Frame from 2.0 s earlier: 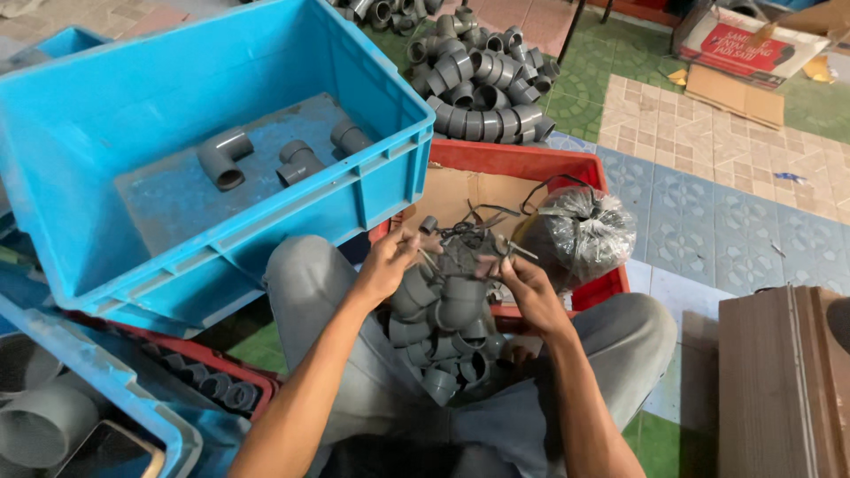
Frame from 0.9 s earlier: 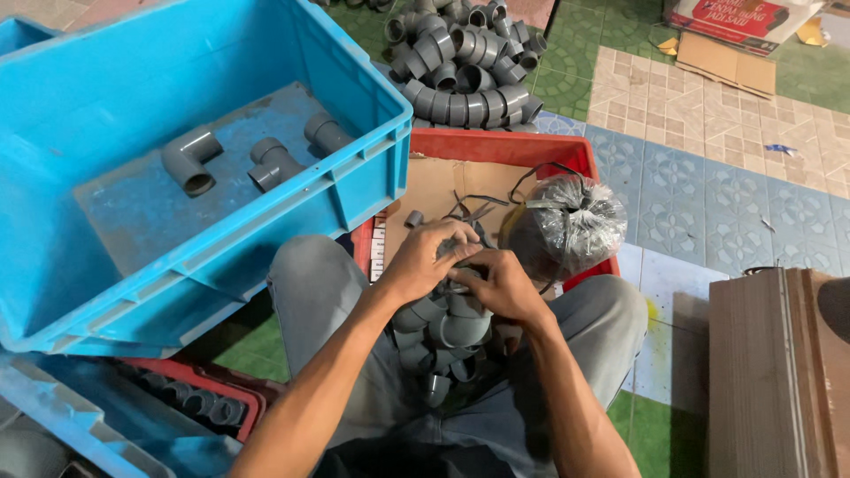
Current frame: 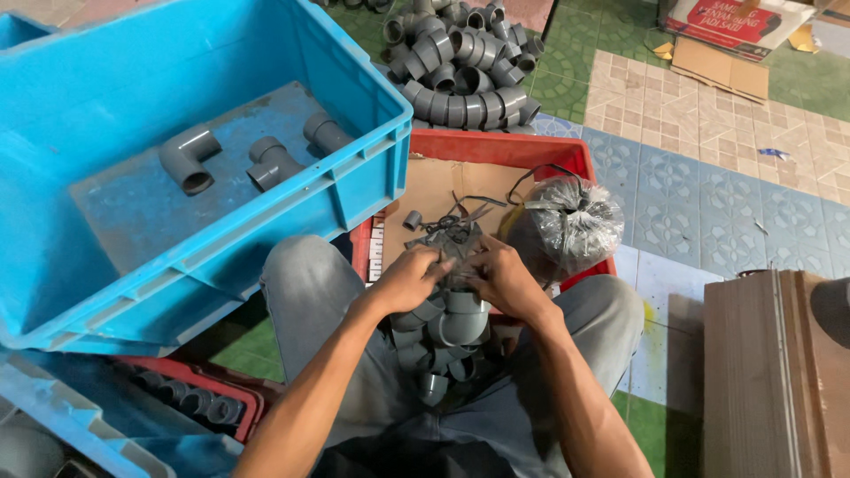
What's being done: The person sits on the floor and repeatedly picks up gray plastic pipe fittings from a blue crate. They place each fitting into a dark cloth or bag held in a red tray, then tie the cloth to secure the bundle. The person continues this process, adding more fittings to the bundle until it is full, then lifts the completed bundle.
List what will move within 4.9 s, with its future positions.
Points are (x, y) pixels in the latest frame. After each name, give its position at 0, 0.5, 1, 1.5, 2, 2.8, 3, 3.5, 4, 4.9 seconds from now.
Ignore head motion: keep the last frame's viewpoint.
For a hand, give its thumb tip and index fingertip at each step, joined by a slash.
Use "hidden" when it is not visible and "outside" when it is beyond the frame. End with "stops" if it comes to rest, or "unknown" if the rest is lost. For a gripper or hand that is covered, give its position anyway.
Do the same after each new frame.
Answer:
strung bundle of gray pipe elbows: (445, 339) (431, 338) (424, 342) (428, 333) (429, 339) (430, 339) (429, 340) (429, 342) (430, 342) (437, 344)
left hand: (456, 268)/(438, 288) (424, 234)/(418, 255) (427, 210)/(438, 238) (434, 204)/(436, 232) (477, 237)/(472, 251) (447, 270)/(431, 278) (449, 265)/(433, 276) (440, 262)/(432, 275) (441, 256)/(433, 270) (450, 267)/(439, 261)
right hand: (467, 285)/(478, 288) (444, 307)/(451, 312) (441, 317)/(452, 335) (458, 311)/(469, 327) (437, 277)/(444, 288) (452, 273)/(445, 274) (443, 285)/(452, 282) (441, 292)/(457, 270) (443, 307)/(443, 294) (448, 295)/(450, 289)

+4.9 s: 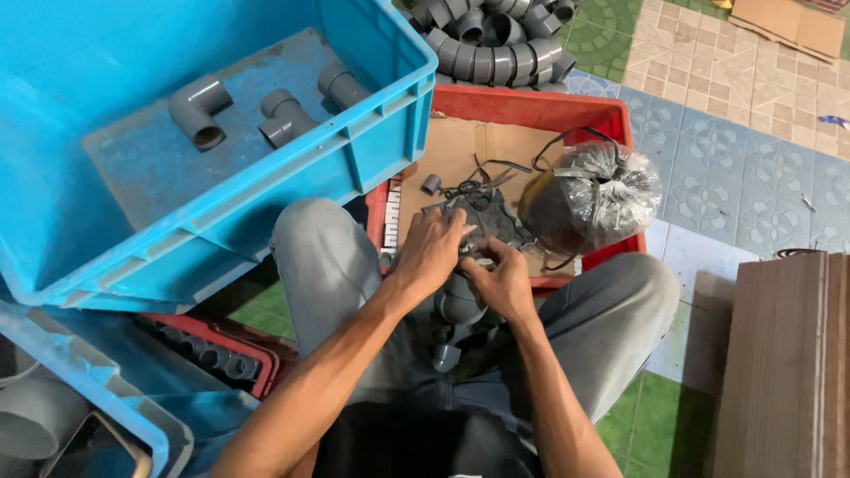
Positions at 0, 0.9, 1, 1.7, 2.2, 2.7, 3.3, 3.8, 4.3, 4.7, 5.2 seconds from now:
strung bundle of gray pipe elbows: (454, 316) (443, 311) (444, 311) (435, 306) (440, 305) (448, 309) (446, 301) (455, 306) (459, 281) (452, 278) (452, 271)
left hand: (471, 237)/(459, 230) (462, 225)/(455, 233) (463, 224)/(457, 234) (439, 218)/(430, 228) (469, 217)/(460, 231) (487, 237)/(476, 251) (472, 198)/(473, 223) (487, 238)/(460, 226) (457, 203)/(460, 235) (459, 198)/(456, 231) (458, 183)/(454, 217)
right hand: (467, 266)/(469, 259) (455, 258)/(463, 258) (448, 261)/(458, 263) (450, 312)/(464, 331) (499, 224)/(505, 252) (486, 252)/(496, 277) (463, 264)/(457, 246) (463, 245)/(466, 258) (489, 188)/(485, 189) (461, 195)/(467, 200) (493, 224)/(501, 222)

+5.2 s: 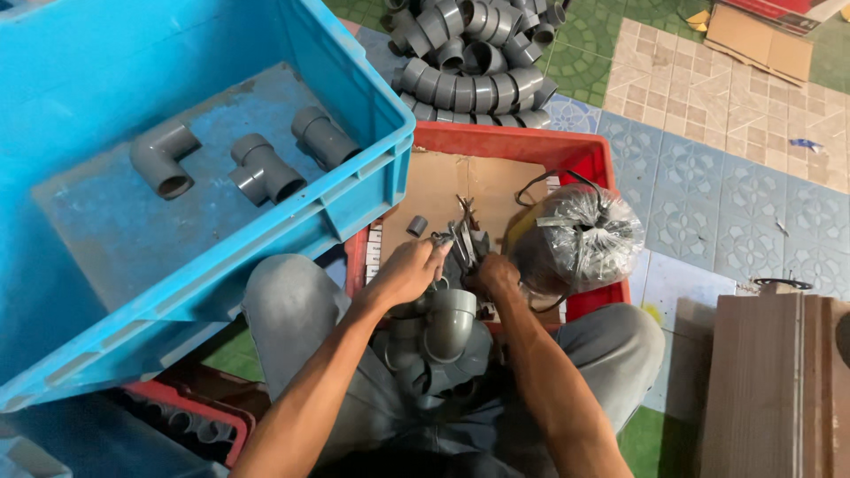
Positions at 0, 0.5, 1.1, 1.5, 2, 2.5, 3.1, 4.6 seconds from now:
strung bundle of gray pipe elbows: (438, 343) (442, 352) (442, 349) (443, 356) (436, 354) (438, 355) (439, 358) (441, 367)
black-handled scissors: (466, 248) (516, 249) (502, 272) (473, 263) (472, 254) (475, 260) (491, 248) hidden
dark gray cloth: (465, 268) (483, 274) (479, 280) (468, 282) (466, 280) (468, 287) (463, 275) (465, 287)
left hand: (444, 249)/(440, 282) (445, 245)/(446, 269) (445, 246)/(438, 273) (458, 249)/(444, 276) (468, 264)/(447, 281) (481, 258)/(456, 279) (455, 230)/(450, 232) (418, 321)/(393, 345)
right hand: (481, 271)/(488, 267) (526, 304)/(516, 278) (522, 320)/(506, 282) (474, 321)/(467, 289) (478, 313)/(478, 294) (480, 320)/(498, 312) (504, 288)/(514, 276) (453, 392)/(465, 333)

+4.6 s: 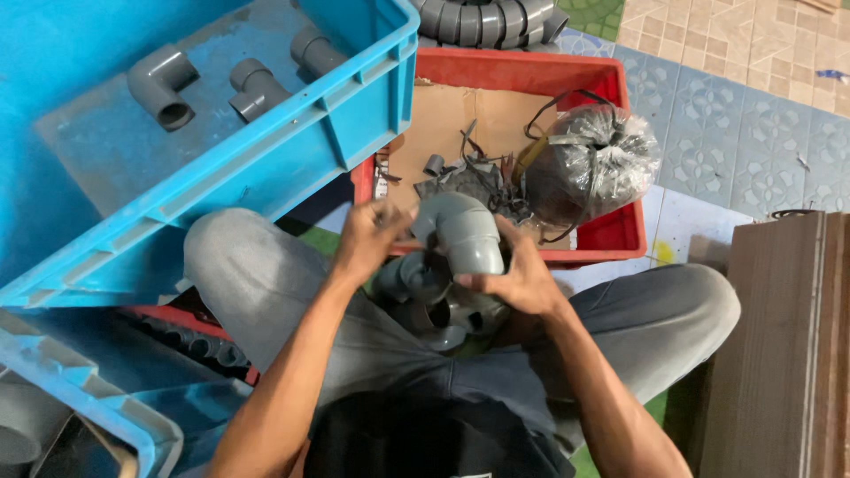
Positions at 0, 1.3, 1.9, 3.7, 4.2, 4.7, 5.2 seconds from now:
strung bundle of gray pipe elbows: (449, 268) (529, 237) (519, 161) (480, 187) (498, 200) (555, 66) outside
left hand: (424, 226)/(400, 251) (461, 302)/(460, 262) (476, 147)/(473, 145) (464, 148)/(428, 166) (526, 101)/(480, 105) outside outside
right hand: (461, 287)/(473, 234) (625, 241)/(596, 146) outside (473, 138)/(493, 159) (535, 157)/(550, 146) outside outside

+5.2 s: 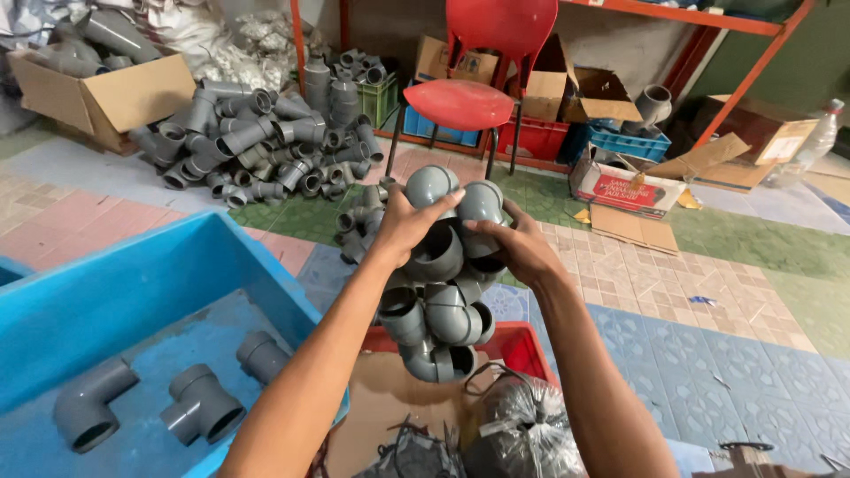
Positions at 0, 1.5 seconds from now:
strung bundle of gray pipe elbows: (441, 272) (423, 183)
left hand: (470, 196)/(422, 189) (432, 148)/(394, 129)
right hand: (468, 231)/(487, 204) (413, 154)/(455, 147)

